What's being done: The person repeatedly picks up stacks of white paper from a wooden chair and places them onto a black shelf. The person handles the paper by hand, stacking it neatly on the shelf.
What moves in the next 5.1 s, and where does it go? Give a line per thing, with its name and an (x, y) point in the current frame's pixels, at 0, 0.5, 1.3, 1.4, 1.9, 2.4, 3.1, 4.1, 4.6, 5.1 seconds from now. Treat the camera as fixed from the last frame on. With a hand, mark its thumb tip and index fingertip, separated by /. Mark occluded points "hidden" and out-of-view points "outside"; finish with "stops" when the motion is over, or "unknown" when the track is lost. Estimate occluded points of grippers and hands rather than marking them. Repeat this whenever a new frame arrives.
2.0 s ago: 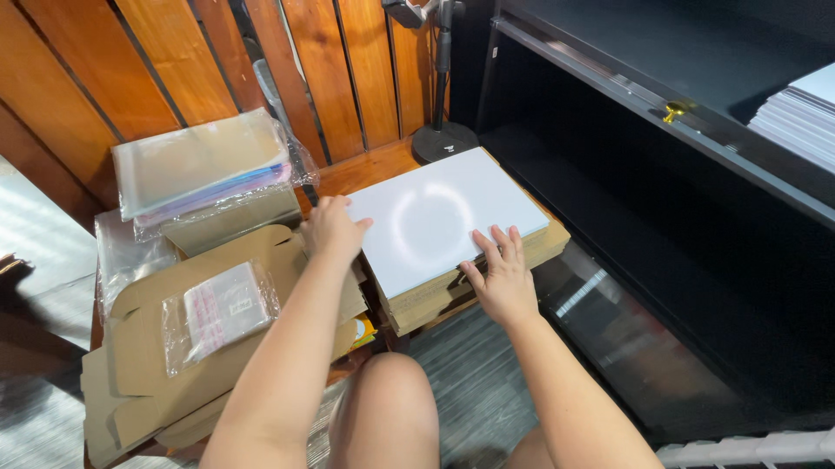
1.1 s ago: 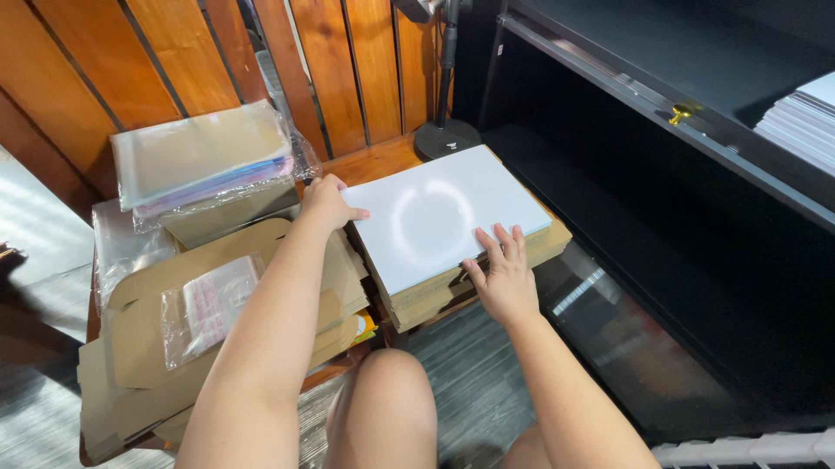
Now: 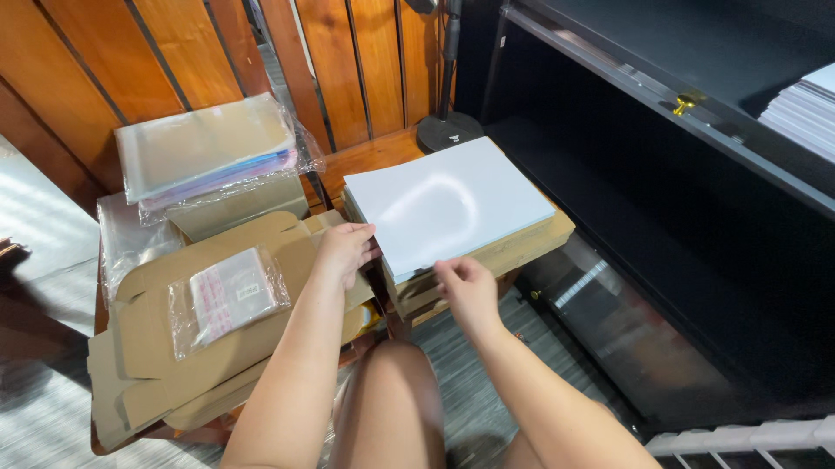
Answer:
glossy white paper sheet: (450, 203) (449, 202) (452, 206) (455, 208) (468, 212) (486, 212) (492, 210) (494, 210) (531, 160) (774, 57)
left hand: (373, 226)/(371, 228) (380, 224)/(375, 224) (370, 222)/(347, 222) (370, 224)/(343, 220) (377, 236)/(370, 231) (414, 249)/(402, 249) (438, 259)/(422, 240) (436, 259)/(421, 232) (456, 215)/(441, 179) (620, 99)/(612, 70)
right hand: (438, 265)/(439, 270) (407, 260)/(400, 274) (432, 277)/(432, 295) (441, 281)/(442, 299) (490, 289)/(496, 304) (543, 278)/(542, 283) (552, 270)/(553, 262) (548, 271)/(557, 250) (590, 245)/(601, 217) outside

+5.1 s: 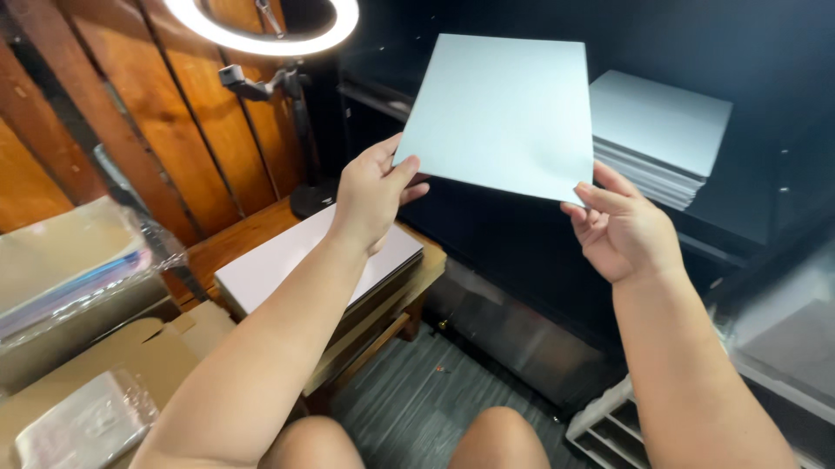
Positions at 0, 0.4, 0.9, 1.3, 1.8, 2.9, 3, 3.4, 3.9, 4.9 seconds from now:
glossy white paper sheet: (502, 113) (610, 98) (640, 99) (640, 105) (636, 114) stops
left hand: (413, 156)/(406, 134) (533, 102)/(522, 93) (564, 97)/(556, 87) (569, 100)/(562, 93) (562, 106)/(557, 100) (563, 123)/(552, 105) (580, 136)/(580, 113) (600, 177)/(611, 136) (592, 192)/(601, 142) (303, 318)/(298, 301)
right hand: (576, 188)/(587, 161) (680, 157)/(695, 141) (703, 154)/(720, 141) (703, 146)/(723, 136) (701, 153)/(721, 143) (706, 163)/(731, 145) (693, 166)/(700, 148) (653, 194)/(667, 160) (633, 201)/(663, 158) (477, 252)/(486, 222)

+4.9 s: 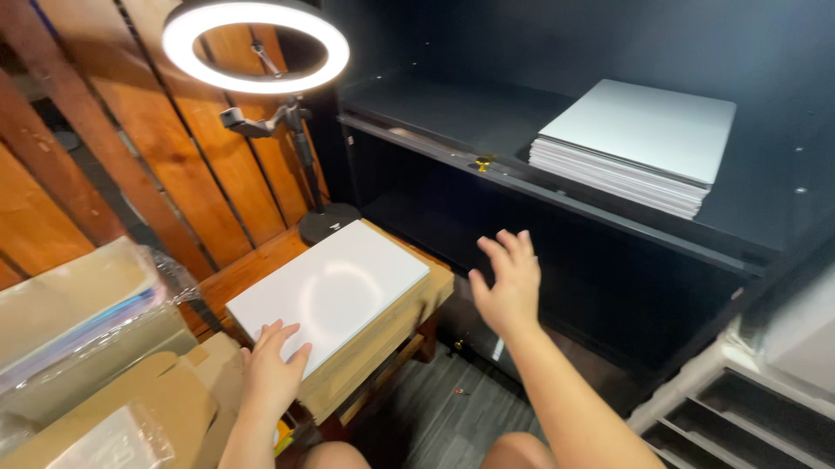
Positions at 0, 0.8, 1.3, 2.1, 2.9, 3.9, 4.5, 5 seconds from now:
left hand: (305, 346)/(300, 329) (300, 350)/(290, 337) (298, 351)/(288, 338) (267, 331)/(263, 320) (237, 325)/(224, 314) (237, 323)/(224, 314) (233, 321)/(219, 307) (276, 345)/(279, 343)
right hand: (474, 272)/(481, 242) (362, 333)/(362, 311) (358, 336)/(361, 314) (359, 335)/(361, 314) (355, 337)/(360, 316) (357, 337)/(361, 314) (356, 335)/(362, 314) (361, 335)/(373, 316)

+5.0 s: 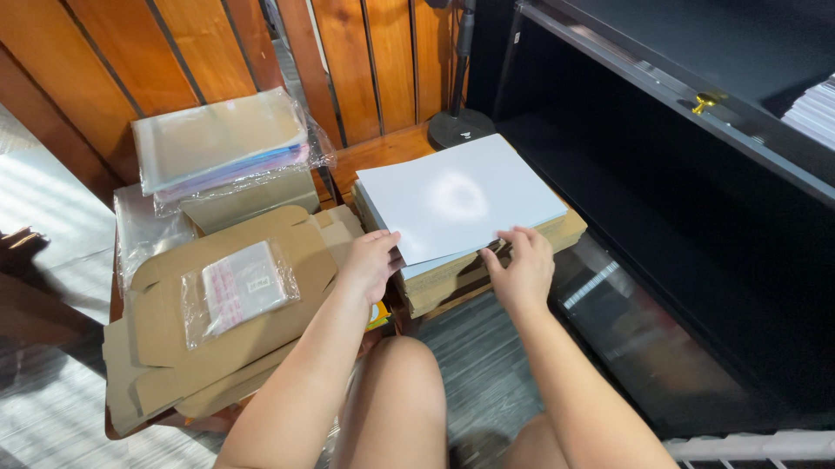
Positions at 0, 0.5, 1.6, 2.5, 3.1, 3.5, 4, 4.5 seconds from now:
glossy white paper sheet: (461, 197) (463, 197) (490, 211) (509, 208) (508, 207) (509, 194) (614, 103) outside
left hand: (399, 234)/(399, 233) (403, 232)/(400, 234) (399, 242)/(391, 234) (455, 262)/(436, 244) (456, 259)/(438, 235) (449, 244)/(435, 212) (527, 160)/(508, 117) (773, 75)/(749, 46)
right hand: (483, 252)/(500, 238) (426, 253)/(422, 262) (525, 283)/(522, 288) (563, 273)/(566, 265) (570, 267)/(577, 254) (577, 265)/(584, 245) (705, 203)/(714, 175) outside

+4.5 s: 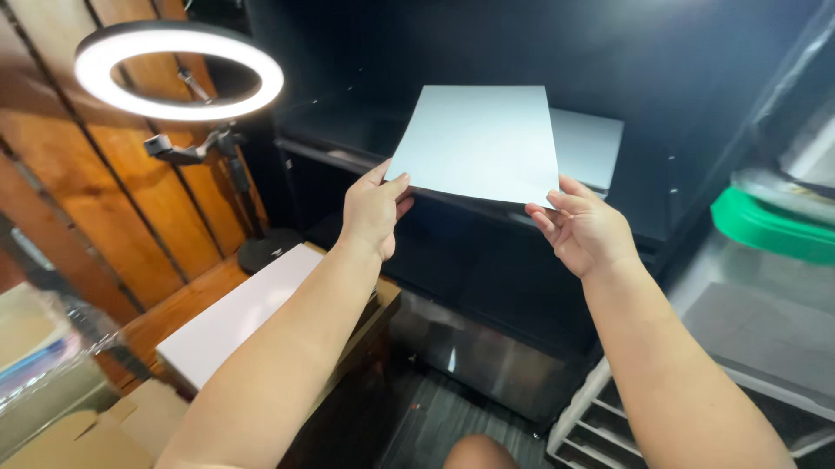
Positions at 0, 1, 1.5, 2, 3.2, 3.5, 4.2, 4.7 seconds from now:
glossy white paper sheet: (479, 141) (556, 125) (555, 136) stops
left hand: (411, 173)/(398, 157) (487, 138)/(478, 121) (490, 141)/(481, 126) (489, 143)/(481, 131) (487, 146)/(481, 138) (485, 146)/(480, 140) stops
right hand: (551, 194)/(551, 175) (605, 166)/(617, 156) (602, 170)/(615, 161) (602, 171)/(615, 163) (605, 175)/(614, 168) (605, 177)/(613, 170) (604, 176)/(610, 170) (605, 178)/(608, 175)

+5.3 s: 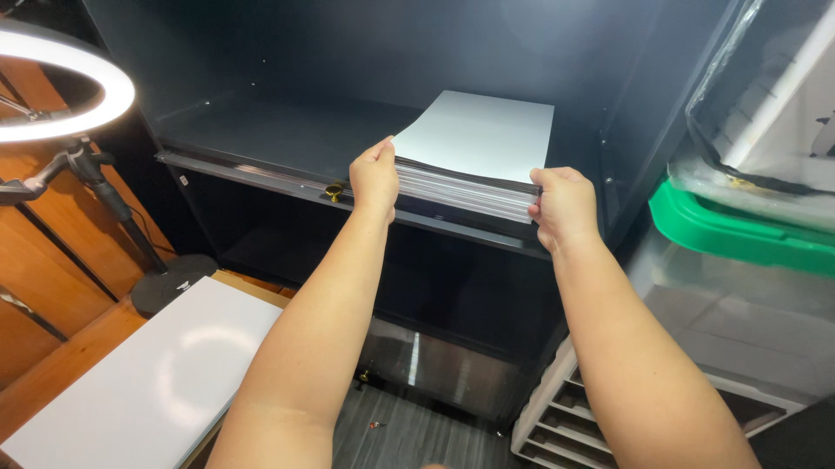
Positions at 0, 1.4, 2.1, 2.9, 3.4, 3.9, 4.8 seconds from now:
left hand: (389, 146)/(393, 140) (446, 202)/(444, 158) (353, 364)/(352, 326) outside outside outside (42, 447)/(13, 427)
right hand: (533, 177)/(533, 178) (472, 219)/(493, 172) (480, 199)/(502, 160) (411, 242)/(411, 242) (238, 399)/(234, 380) (218, 415)/(217, 384) (214, 417)/(220, 384)

